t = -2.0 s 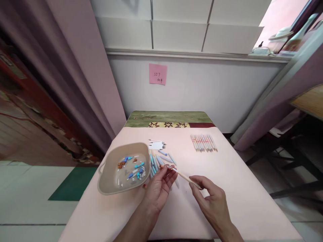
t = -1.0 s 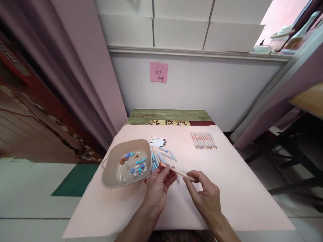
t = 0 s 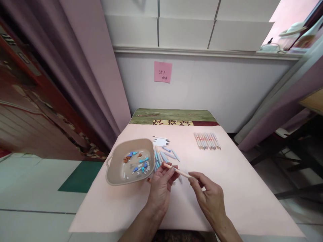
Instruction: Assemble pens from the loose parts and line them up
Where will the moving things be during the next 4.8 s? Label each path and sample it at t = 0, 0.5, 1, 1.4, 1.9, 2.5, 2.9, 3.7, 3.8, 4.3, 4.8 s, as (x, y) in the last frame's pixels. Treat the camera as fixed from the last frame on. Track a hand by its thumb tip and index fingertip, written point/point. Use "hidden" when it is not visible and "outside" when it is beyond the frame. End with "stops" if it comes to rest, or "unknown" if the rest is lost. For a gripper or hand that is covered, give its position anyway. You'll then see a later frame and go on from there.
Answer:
peach pen barrel with refill: (185, 175) (185, 176) (186, 177) (185, 178) (174, 177) (174, 180) (181, 178) (178, 178) (181, 178) (175, 174) (186, 166)
orange pen grip section: (168, 166) (167, 165) (168, 166) (169, 166) (166, 167) (166, 170) (167, 169) (163, 170) (162, 169) (161, 166) (153, 153)
left hand: (174, 168)/(170, 164) (174, 168)/(168, 164) (175, 168)/(170, 163) (176, 170)/(170, 164) (174, 170)/(168, 165) (162, 162)/(163, 164) (172, 171)/(170, 166) (169, 170)/(167, 169) (169, 170)/(166, 169) (167, 167)/(165, 166) (154, 152)/(154, 152)
right hand: (191, 180)/(190, 176) (189, 181)/(191, 175) (187, 182)/(190, 180) (184, 184)/(187, 179) (179, 182)/(176, 187) (176, 186)/(175, 187) (180, 181)/(178, 181) (183, 178)/(183, 188) (180, 182)/(183, 176) (180, 175)/(178, 178) (189, 167)/(188, 168)

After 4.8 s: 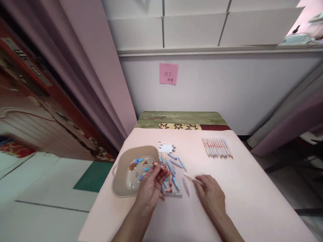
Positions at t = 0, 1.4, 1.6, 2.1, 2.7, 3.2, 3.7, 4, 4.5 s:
orange pen grip section: (159, 165) (151, 165) (149, 166) (151, 167) (147, 167) (149, 170) (152, 168) (154, 165) (151, 167)
left hand: (160, 165)/(160, 164) (151, 164)/(152, 164) (149, 165)/(150, 164) (150, 166)/(150, 165) (151, 168)/(150, 168) (153, 170)/(152, 171) (146, 168)/(153, 168) (151, 169)/(152, 167) (149, 168)/(151, 169)
right hand: (198, 181)/(196, 180) (156, 167)/(156, 169) (156, 167)/(154, 168) (157, 168)/(154, 168) (155, 171)/(154, 172) (157, 172)/(157, 170) (158, 167)/(158, 168) (159, 163)/(160, 164) (156, 167)/(156, 169)

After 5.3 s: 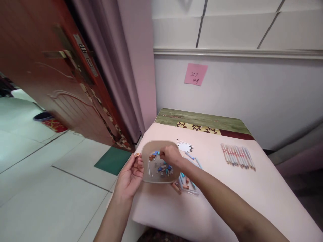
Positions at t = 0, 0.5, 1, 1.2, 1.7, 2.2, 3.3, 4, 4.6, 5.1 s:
peach pen barrel with refill: (215, 182) (215, 182) (215, 182) (215, 182) (215, 182) (215, 182) (220, 183) (224, 193) (225, 196) (220, 197)
orange pen grip section: (138, 155) (135, 156) (135, 158) (137, 158) (177, 166) (207, 181) (201, 175) (201, 176) (203, 178) (202, 179)
left hand: (134, 157)/(136, 154) (132, 158)/(134, 155) (132, 160)/(133, 157) (135, 160)/(137, 157) (174, 165)/(176, 164) (203, 178)/(203, 176) (199, 173)/(199, 173) (202, 176)/(201, 174) (210, 179)/(206, 177) (208, 180)/(204, 178)
right hand: (164, 156)/(162, 157) (153, 158)/(154, 158) (144, 156)/(146, 151) (150, 156)/(151, 155) (188, 172)/(188, 170) (218, 186)/(215, 188) (228, 189)/(225, 188) (232, 200)/(230, 195) (232, 205)/(233, 202) (224, 204)/(226, 195)

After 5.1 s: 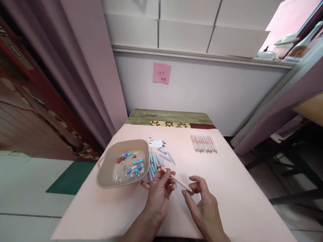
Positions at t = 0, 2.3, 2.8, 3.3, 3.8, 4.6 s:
peach pen barrel with refill: (184, 185) (173, 188) (172, 186) (174, 189) (176, 188) (224, 170)
orange pen grip section: (166, 171) (168, 174) (167, 173) (168, 173) (170, 174) (219, 159)
left hand: (172, 170)/(169, 170) (134, 156)/(133, 156) (147, 150)/(146, 150) (161, 159)/(160, 160) (164, 161)/(164, 162) (184, 188)/(179, 186)
right hand: (186, 190)/(189, 181) (174, 192)/(171, 191) (173, 190)/(170, 191) (175, 193)/(173, 193) (176, 194)/(174, 194) (226, 175)/(225, 175)

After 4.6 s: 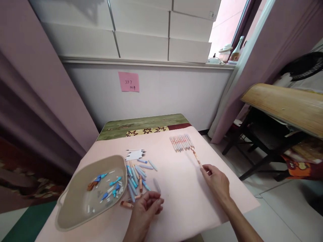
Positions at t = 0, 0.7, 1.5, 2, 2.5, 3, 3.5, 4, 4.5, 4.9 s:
left hand: (163, 197)/(160, 196) (160, 208)/(157, 207) (81, 200)/(81, 201) (98, 213)/(108, 209) (119, 217)/(125, 202) (145, 190)/(140, 174) (142, 193)/(137, 180) (130, 199)/(135, 186) (132, 198)/(134, 188) (136, 193)/(136, 183)
right hand: (202, 169)/(202, 169) (204, 164)/(206, 164) (169, 186)/(170, 189) (166, 191)/(167, 196) (169, 185)/(169, 190) (164, 174)/(164, 178) (142, 171)/(141, 167) (152, 166)/(152, 169) (149, 169)/(149, 170) (149, 172)/(149, 171)

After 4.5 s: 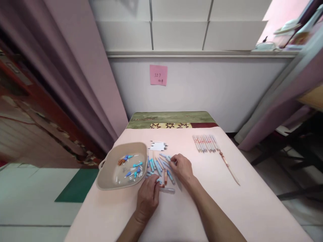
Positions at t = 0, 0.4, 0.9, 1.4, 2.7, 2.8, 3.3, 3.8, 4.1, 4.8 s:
left hand: (157, 184)/(160, 177) (160, 181)/(161, 173) (160, 183)/(161, 173) (157, 186)/(160, 177) (163, 142)/(162, 140) (161, 141)/(161, 142) (164, 143)/(163, 139) (166, 138)/(167, 137) (163, 146)/(166, 146) (167, 147)/(170, 149)
right hand: (172, 162)/(172, 162) (172, 165)/(171, 164) (178, 157)/(177, 157) (164, 157)/(165, 159) (180, 146)/(181, 144) (180, 146)/(180, 144) (180, 146)/(180, 145) (179, 148)/(178, 145) (179, 151)/(177, 148) (177, 153)/(174, 151)

